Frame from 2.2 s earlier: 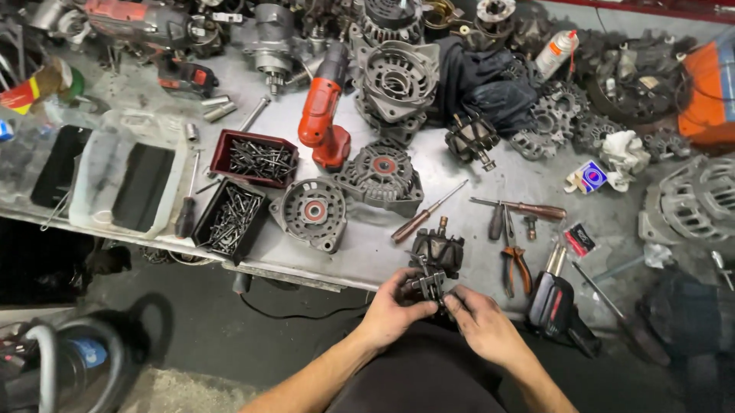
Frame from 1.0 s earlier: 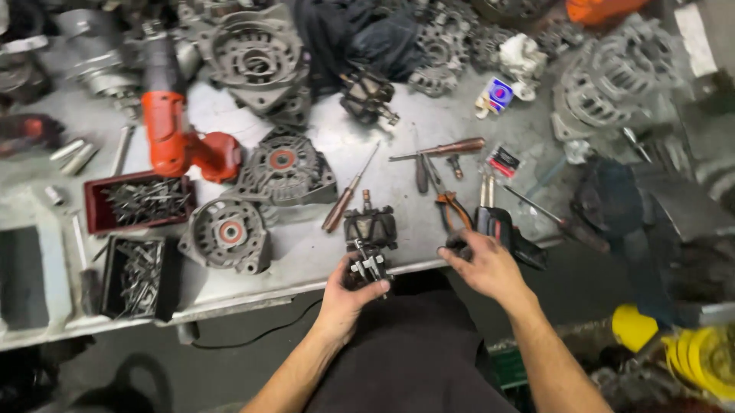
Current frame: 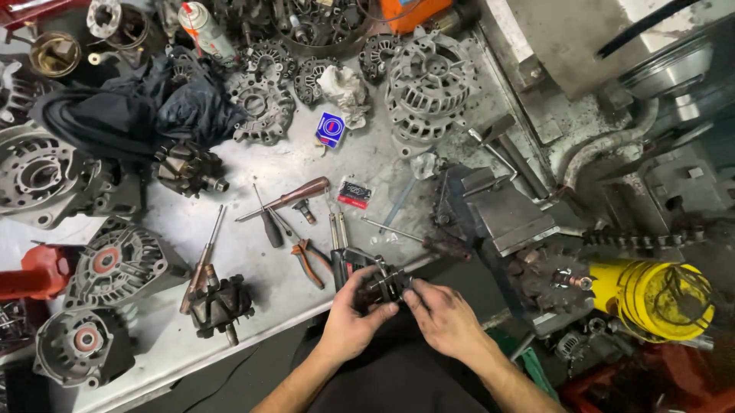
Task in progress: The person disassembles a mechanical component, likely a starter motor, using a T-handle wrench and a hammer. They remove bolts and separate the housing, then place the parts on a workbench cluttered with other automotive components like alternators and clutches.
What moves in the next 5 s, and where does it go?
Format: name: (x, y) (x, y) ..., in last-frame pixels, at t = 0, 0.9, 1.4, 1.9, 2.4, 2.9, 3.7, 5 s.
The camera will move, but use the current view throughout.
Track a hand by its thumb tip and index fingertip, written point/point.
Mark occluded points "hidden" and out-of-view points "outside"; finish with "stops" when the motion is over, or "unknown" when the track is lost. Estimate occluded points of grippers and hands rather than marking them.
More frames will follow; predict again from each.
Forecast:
small metal bearing puller: (387, 286) (386, 270) (390, 269) (371, 295) (351, 319) (306, 368) (286, 399) (301, 397)
chrome T-handle socket wrench: (494, 154) (494, 154) (494, 154) (466, 118) (531, 68) (393, 386) outside outside
left hand: (394, 309)/(382, 271) (390, 290)/(387, 260) (387, 270)/(385, 251) (362, 294)/(353, 280) (350, 318)/(345, 303) (304, 367)/(304, 346) (292, 392)/(295, 380) (315, 408)/(305, 380)
right hand: (408, 295)/(412, 287) (404, 296)/(404, 283) (541, 155)/(549, 145) (478, 131)/(487, 121) (533, 73)/(547, 58) (404, 397)/(398, 383) outside outside/(362, 412)

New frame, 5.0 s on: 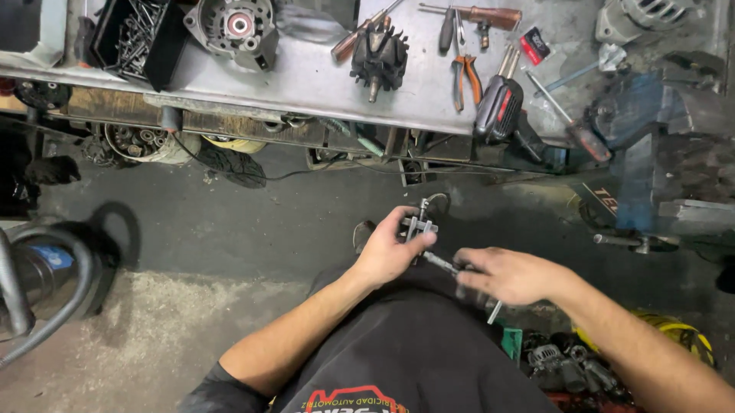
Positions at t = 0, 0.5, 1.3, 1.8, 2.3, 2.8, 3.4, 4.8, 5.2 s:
small metal bearing puller: (418, 227) (427, 234) (421, 226) (420, 224) (409, 219) (381, 219) (395, 211) outside outside
chrome T-handle socket wrench: (457, 273) (464, 268) (464, 273) (456, 268) (453, 258) (453, 107) (461, 72) stops
left hand: (434, 241)/(424, 217) (434, 238)/(431, 223) (433, 233)/(426, 216) (432, 231)/(423, 213) (426, 234)/(412, 208) (390, 229)/(382, 205) (393, 216)/(391, 199) outside outside
right hand: (461, 280)/(462, 269) (471, 279)/(470, 264) (465, 283)/(460, 267) (461, 279)/(462, 270) (455, 273)/(464, 255) (453, 123)/(465, 121) (414, 217)/(423, 213) outside outside

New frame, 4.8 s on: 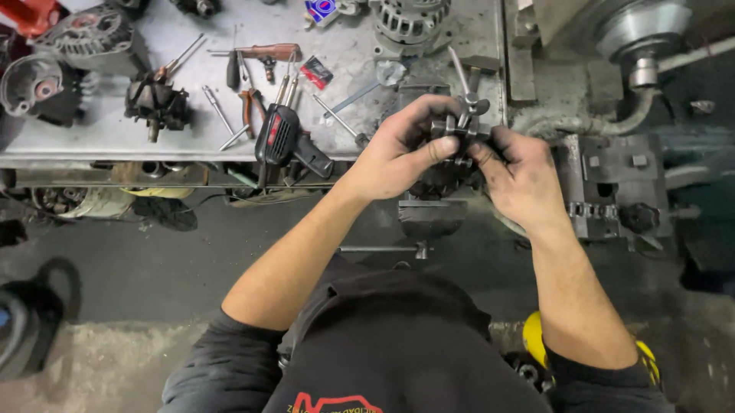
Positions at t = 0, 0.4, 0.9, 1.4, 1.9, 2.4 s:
small metal bearing puller: (462, 131) (471, 118) (470, 126) (464, 118) (462, 108) (458, 102)
left hand: (452, 146)/(459, 113) (465, 132)/(470, 94) (464, 142)/(469, 107) (438, 143)/(442, 86) (439, 145)/(440, 99) (442, 144)/(435, 99)
right hand: (473, 148)/(484, 157) (483, 144)/(488, 123) (483, 146)/(486, 123) (469, 146)/(474, 116) (478, 132)/(479, 119) (479, 126)/(476, 106)

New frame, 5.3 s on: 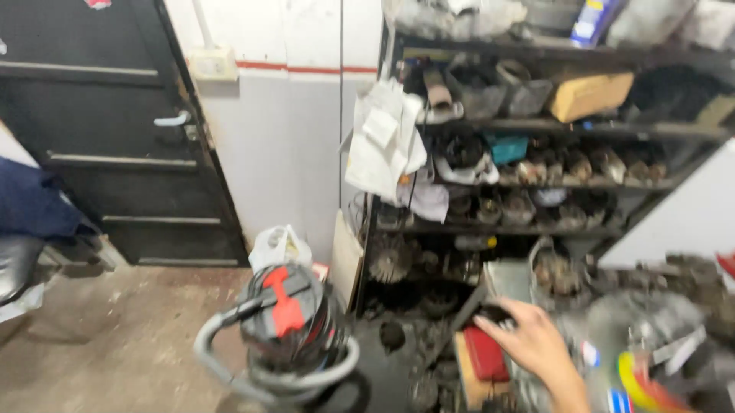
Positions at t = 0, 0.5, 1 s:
gray-brown sandpaper roll: (436, 88) (422, 100) (384, 340)
right hand: (483, 328)/(493, 305) (418, 123)/(444, 117) (419, 364)/(417, 347)

